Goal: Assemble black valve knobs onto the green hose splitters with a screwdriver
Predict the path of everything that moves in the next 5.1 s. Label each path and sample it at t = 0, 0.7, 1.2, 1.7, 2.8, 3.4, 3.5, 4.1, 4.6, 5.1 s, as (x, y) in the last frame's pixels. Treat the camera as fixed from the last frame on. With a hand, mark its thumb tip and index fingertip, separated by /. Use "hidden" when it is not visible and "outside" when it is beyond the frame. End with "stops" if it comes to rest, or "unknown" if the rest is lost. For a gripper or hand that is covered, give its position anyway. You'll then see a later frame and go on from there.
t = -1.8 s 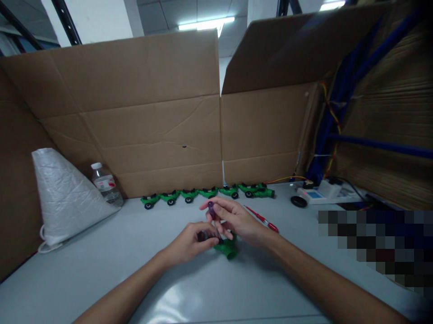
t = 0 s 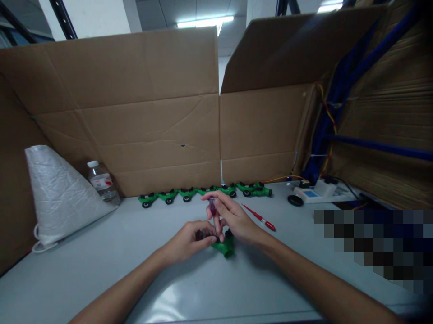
right hand: (214, 202)/(207, 205) (211, 206)/(206, 210) (212, 205)/(206, 207) (211, 208)/(207, 208) (210, 210)/(209, 211) (207, 215)/(205, 208) (209, 214)/(201, 208) (206, 217)/(212, 216) (210, 213)/(208, 216) (204, 216)/(213, 217)

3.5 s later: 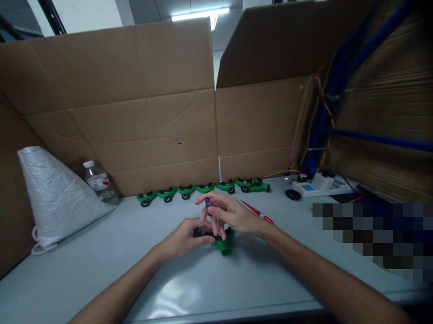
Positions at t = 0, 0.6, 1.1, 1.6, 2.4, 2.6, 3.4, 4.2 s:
right hand: (207, 210)/(199, 205) (203, 214)/(210, 212) (207, 210)/(206, 213) (202, 213)/(211, 213) (207, 205)/(203, 204) (205, 207)/(206, 208) (203, 212)/(208, 206) (204, 209)/(206, 212)

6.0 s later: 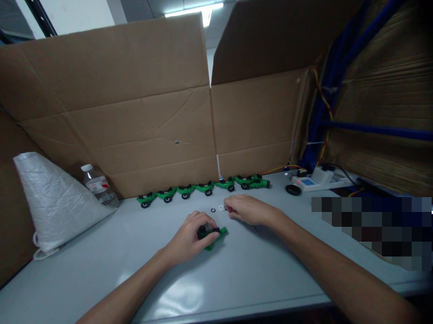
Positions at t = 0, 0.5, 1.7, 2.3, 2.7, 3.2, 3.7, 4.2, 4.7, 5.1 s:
purple-handled screwdriver: (254, 228) (254, 228) hidden hidden (243, 213) (238, 189) (217, 196) (212, 202) (209, 203) (205, 203)
right hand: (231, 217)/(229, 214) (227, 212)/(228, 215) (210, 230)/(211, 229) (215, 220)/(214, 219) (235, 203)/(241, 203) (234, 189)/(237, 190) (216, 189)/(214, 187) (212, 200)/(209, 195) (205, 200)/(207, 198) (207, 193)/(201, 199)

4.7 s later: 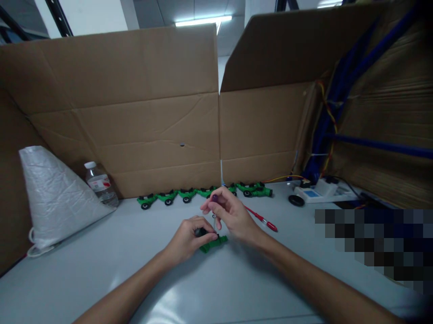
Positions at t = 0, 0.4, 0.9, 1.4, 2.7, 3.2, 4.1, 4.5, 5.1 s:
right hand: (211, 204)/(212, 203) (213, 198)/(206, 203) (210, 201)/(206, 205) (211, 200)/(206, 204) (203, 216)/(211, 211) (204, 217)/(211, 211) (206, 213)/(214, 209) (209, 206)/(217, 205) (209, 208)/(208, 208)

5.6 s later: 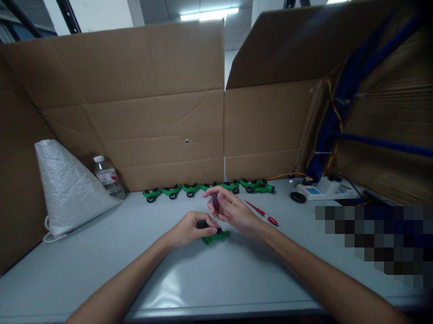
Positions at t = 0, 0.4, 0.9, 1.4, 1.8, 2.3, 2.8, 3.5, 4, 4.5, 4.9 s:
right hand: (217, 196)/(210, 200) (212, 206)/(218, 203) (212, 202)/(213, 204) (215, 201)/(213, 201) (211, 204)/(210, 197) (218, 201)/(213, 199) (211, 204)/(210, 200) (213, 206)/(214, 205) (218, 204)/(216, 204) (213, 203)/(214, 203) (217, 204)/(217, 207)

